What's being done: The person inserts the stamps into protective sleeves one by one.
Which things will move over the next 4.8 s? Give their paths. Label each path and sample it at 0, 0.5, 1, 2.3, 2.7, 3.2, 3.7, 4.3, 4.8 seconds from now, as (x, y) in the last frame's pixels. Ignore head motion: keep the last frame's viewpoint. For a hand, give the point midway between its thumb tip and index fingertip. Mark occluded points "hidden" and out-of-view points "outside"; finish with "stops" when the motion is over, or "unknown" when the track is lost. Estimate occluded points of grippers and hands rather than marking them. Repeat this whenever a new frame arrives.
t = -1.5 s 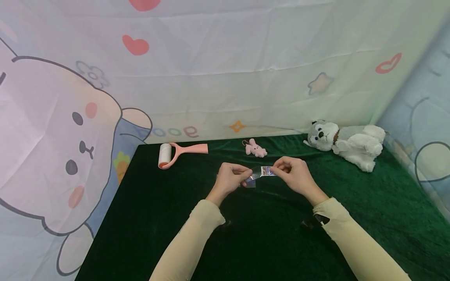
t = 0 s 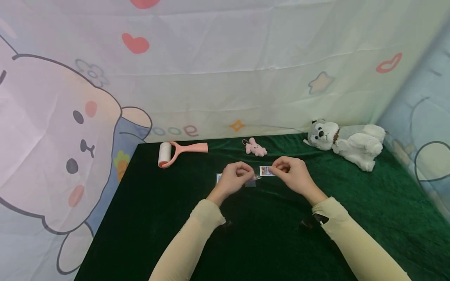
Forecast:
left hand: (250, 170) (251, 173) (251, 173) (251, 172) (252, 172) (255, 174) stops

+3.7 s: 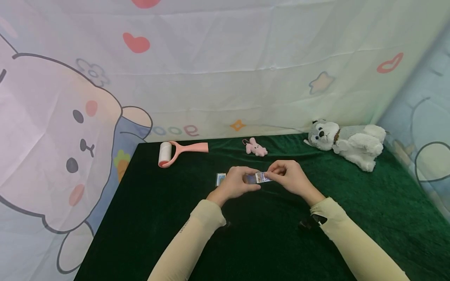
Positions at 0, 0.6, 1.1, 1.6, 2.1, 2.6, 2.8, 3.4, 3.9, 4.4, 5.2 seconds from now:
clear plastic stamp sleeve: (255, 178) (255, 177) (255, 177) (256, 177) (257, 178) (260, 179) (261, 177) (260, 177) (263, 179) stops

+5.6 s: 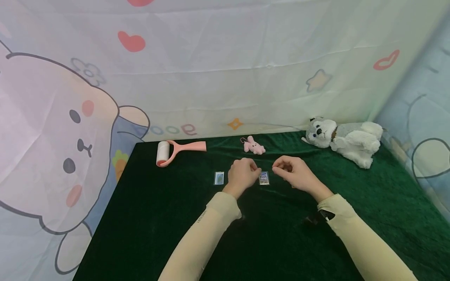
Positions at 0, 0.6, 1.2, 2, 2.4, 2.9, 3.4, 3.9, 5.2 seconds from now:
yellow and orange stamp: hidden (297, 185) (297, 185) (297, 184) (298, 184) (299, 184) (303, 181) (305, 178) (294, 166)
clear plastic stamp sleeve: hidden hidden (293, 173) (293, 173) (293, 173) (293, 173) (295, 173) (293, 172) (270, 165)
left hand: (255, 168) (257, 168) (262, 168) (280, 166) (282, 167) (285, 166) (287, 167) (287, 168) (265, 162)
right hand: (268, 166) (281, 169) (291, 179) (292, 180) (293, 180) (294, 180) (299, 176) (301, 174) (291, 161)

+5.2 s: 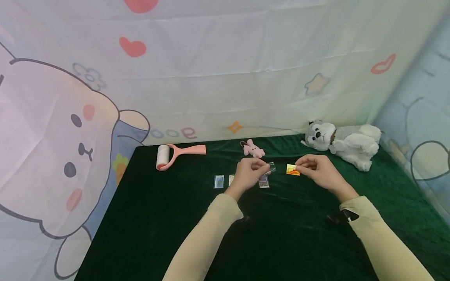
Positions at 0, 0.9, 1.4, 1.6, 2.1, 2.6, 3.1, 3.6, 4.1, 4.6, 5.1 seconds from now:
yellow and orange stamp: (293, 169) (276, 167) (272, 169) (272, 170) (271, 172) (270, 174) (270, 175) (269, 176) (266, 176) (265, 174) (266, 171)
clear plastic stamp sleeve: (269, 168) (260, 171) (260, 172) (260, 171) (261, 173) (263, 174) (263, 175) (263, 177) (264, 177) (263, 175) (265, 172)
left hand: (265, 165) (255, 168) (255, 168) (256, 168) (256, 168) (258, 169) (263, 174) (262, 176) (263, 175) (264, 174) (266, 171)
right hand: (290, 164) (275, 162) (270, 164) (270, 165) (269, 166) (268, 168) stops

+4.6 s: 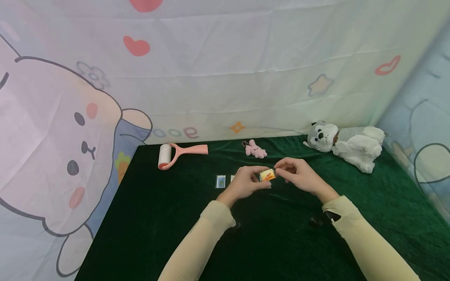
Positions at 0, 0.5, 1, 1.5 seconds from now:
yellow and orange stamp: (267, 175) (268, 171) (278, 175) (281, 182)
clear plastic stamp sleeve: (265, 176) (267, 172) (277, 175) (280, 182)
left hand: (266, 174) (268, 171) (257, 170) (243, 170)

